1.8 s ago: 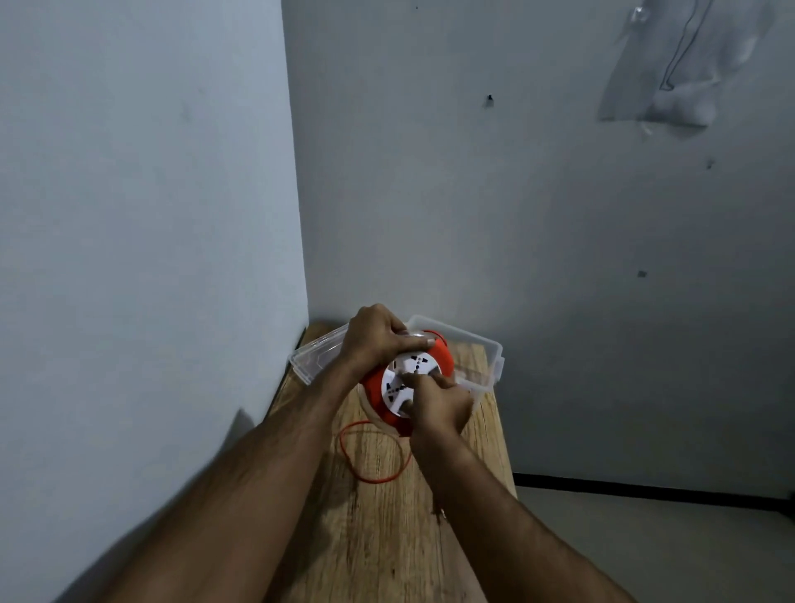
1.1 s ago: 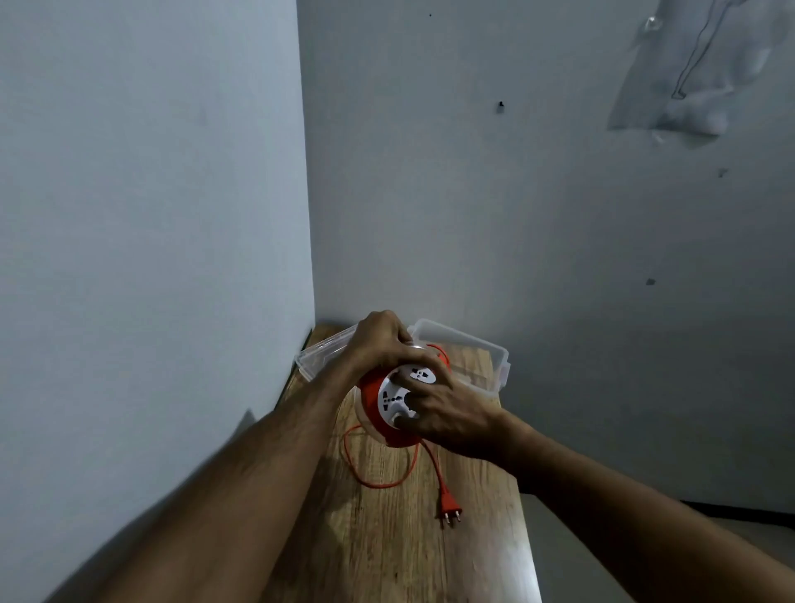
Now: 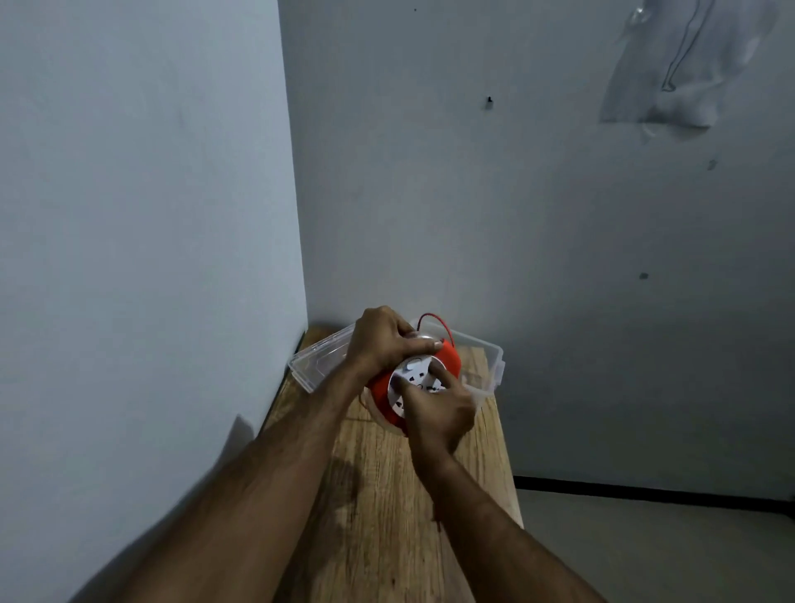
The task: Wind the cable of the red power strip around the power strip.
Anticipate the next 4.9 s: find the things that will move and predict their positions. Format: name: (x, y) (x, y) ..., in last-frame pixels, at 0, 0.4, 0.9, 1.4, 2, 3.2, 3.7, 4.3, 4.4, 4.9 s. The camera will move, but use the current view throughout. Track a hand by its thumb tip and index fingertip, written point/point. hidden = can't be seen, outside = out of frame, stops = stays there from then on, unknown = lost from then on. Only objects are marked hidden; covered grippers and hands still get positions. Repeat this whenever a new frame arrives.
red and white power strip reel: (414, 385) (407, 389) (398, 396) (394, 396) (412, 384) (400, 390) (389, 394) (378, 381) (378, 379) (386, 374)
left hand: (442, 339)/(410, 351) (432, 345)/(396, 357) (430, 349)/(404, 359) (422, 351)/(406, 359) (441, 343)/(410, 350) (430, 346)/(396, 355) (421, 349)/(397, 354) (410, 336)/(382, 346) (408, 335)/(383, 340) (410, 329)/(388, 332)
right hand: (398, 377)/(433, 361) (402, 379)/(428, 378) (420, 417)/(393, 403) (423, 411)/(388, 397) (390, 382)/(416, 358) (418, 428)/(386, 399) (405, 421)/(373, 394) (359, 404)/(365, 363) (357, 397)/(367, 358) (368, 374)/(403, 350)

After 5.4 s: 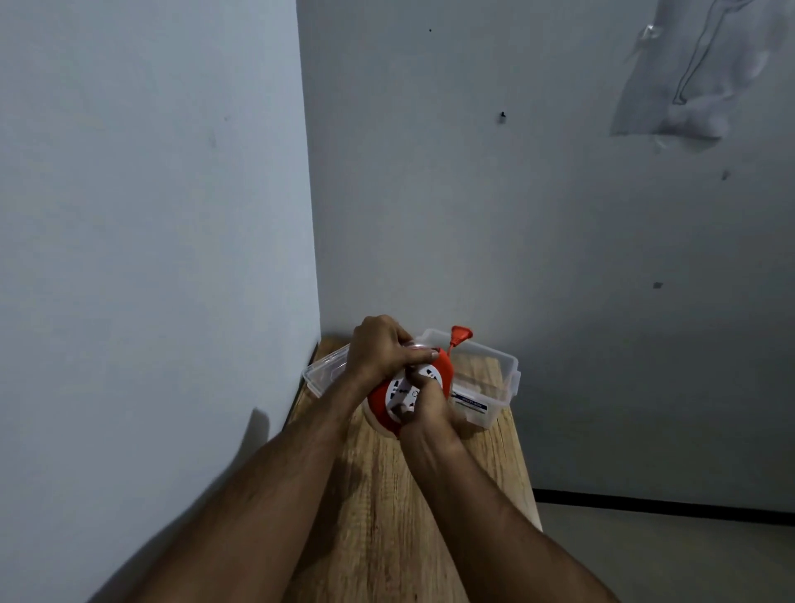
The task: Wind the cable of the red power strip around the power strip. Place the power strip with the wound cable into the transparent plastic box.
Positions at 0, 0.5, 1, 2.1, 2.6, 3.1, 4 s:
red and white power strip reel: (410, 390) (398, 394) (396, 394) (394, 387) (390, 403) (347, 480) (306, 548)
left hand: (439, 348)/(413, 351) (428, 346)/(404, 355) (424, 347)/(404, 354) (414, 337)/(393, 341) (390, 352)/(374, 364) (337, 430)/(323, 447) (298, 496)/(286, 504)
right hand: (402, 366)/(412, 384) (417, 431)/(387, 401) (423, 426)/(393, 400) (394, 424)/(378, 382) (429, 387)/(429, 373) (372, 458)/(371, 446) (333, 519)/(346, 499)

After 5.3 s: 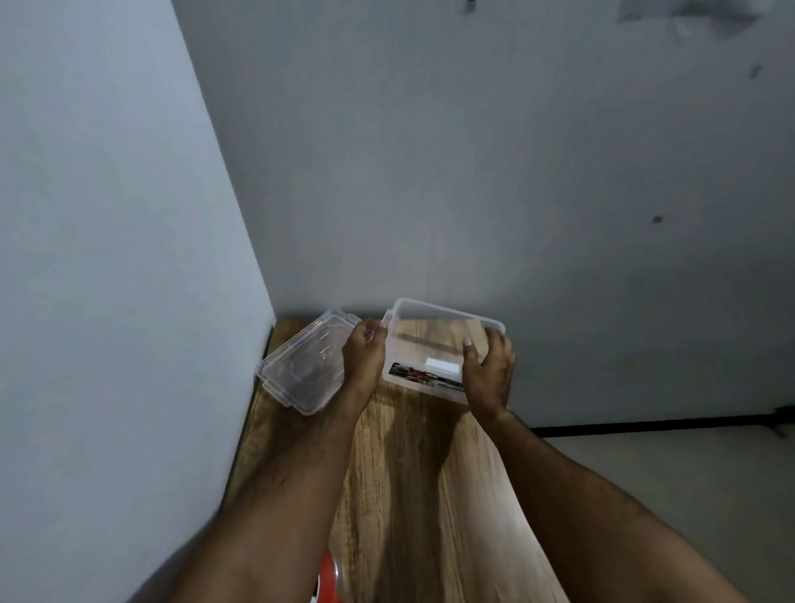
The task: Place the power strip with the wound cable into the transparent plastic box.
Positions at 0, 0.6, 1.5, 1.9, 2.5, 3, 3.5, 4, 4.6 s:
red and white power strip reel: (323, 584) (323, 584) (323, 584) (323, 584) (323, 584) (323, 584) outside outside (283, 528)
transparent plastic box: (440, 352) (440, 350) (424, 394) (421, 451) (426, 463) stops
left hand: (382, 326)/(387, 329) (394, 316)/(395, 323) (359, 372)/(364, 371) (352, 441)/(353, 437) (348, 440)/(347, 437) (267, 478)/(261, 469) (214, 576)/(207, 556) (231, 593)/(222, 571) (242, 494)/(233, 467)
right hand: (470, 343)/(486, 331) (488, 348)/(494, 342) (490, 383)/(481, 369) (490, 431)/(487, 415) (491, 430)/(500, 396) (363, 466)/(364, 427) (305, 561)/(294, 525) (282, 563)/(307, 528) (292, 490)/(312, 455)

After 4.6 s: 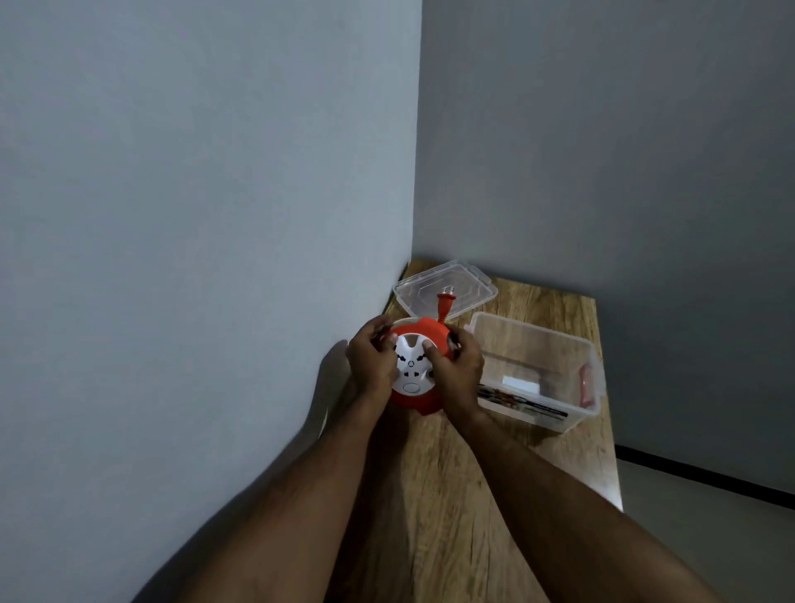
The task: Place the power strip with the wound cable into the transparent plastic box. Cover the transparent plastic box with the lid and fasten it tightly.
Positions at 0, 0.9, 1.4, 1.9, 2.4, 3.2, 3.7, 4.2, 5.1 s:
red and white power strip reel: (412, 364) (530, 347) (516, 377) (520, 377) (511, 373) stops
transparent plastic lid: (446, 290) (446, 290) (446, 290) (446, 290) (446, 290) (446, 290) (444, 287) (443, 295) (486, 272)
left hand: (391, 335)/(387, 318) (518, 316)/(514, 297) (502, 341)/(504, 329) (513, 341)/(498, 347) (507, 343)/(499, 325) (477, 290)/(468, 278) (416, 283)/(405, 281) (408, 284)/(398, 285) (426, 255)/(432, 252)
right hand: (426, 340)/(442, 325) (552, 328)/(571, 317) (538, 359)/(540, 359) (547, 372)/(544, 380) (531, 383)/(537, 390) (526, 320)/(529, 313) (489, 279)/(498, 273) (478, 272)/(485, 278) (543, 262)/(535, 266)

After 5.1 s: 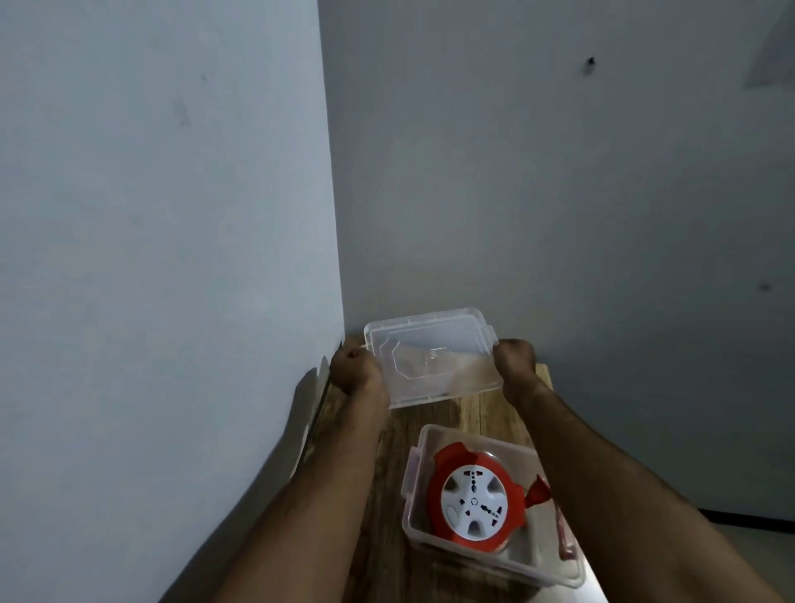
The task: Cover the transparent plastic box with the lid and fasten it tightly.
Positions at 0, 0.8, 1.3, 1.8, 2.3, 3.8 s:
transparent plastic lid: (432, 358) (501, 381) (505, 429) (500, 464) (496, 482) (474, 480)
left hand: (359, 355)/(366, 348) (409, 350)/(424, 357) (435, 407)/(435, 379) (434, 448)/(437, 402) (442, 467)/(439, 421) (460, 467)/(440, 416)
right hand: (495, 349)/(486, 353) (610, 370)/(566, 370) (604, 439)/(581, 410) (582, 480)/(566, 425) (576, 495)/(556, 446) (543, 476)/(536, 434)

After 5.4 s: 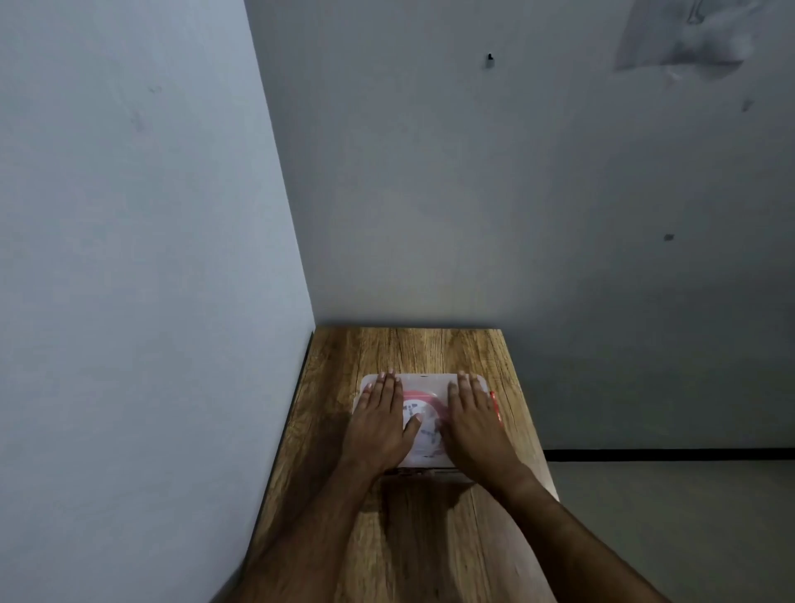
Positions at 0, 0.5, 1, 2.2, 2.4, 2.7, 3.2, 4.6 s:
red and white power strip reel: (420, 425) (420, 425) (420, 425) (420, 425) (420, 425) (420, 425) (411, 326) (409, 325)
transparent plastic box: (425, 435) (425, 435) (425, 435) (425, 435) (434, 430) (430, 406) (418, 296) (406, 238)
transparent plastic lid: (424, 419) (428, 421) (425, 420) (423, 420) (425, 419) (426, 415) (422, 357) (414, 320)
left hand: (418, 414)/(393, 374) (392, 400)/(370, 373) (373, 401)/(374, 415) (376, 401)/(361, 404) (374, 405)/(367, 417) (374, 400)/(376, 414) (372, 347)/(372, 361) (407, 336)/(394, 330)
right hand: (438, 419)/(459, 395) (441, 423)/(449, 389) (438, 422)/(448, 390) (446, 415)/(461, 388) (469, 412)/(479, 399) (471, 414)/(473, 404) (463, 353)/(464, 345) (419, 348)/(429, 331)

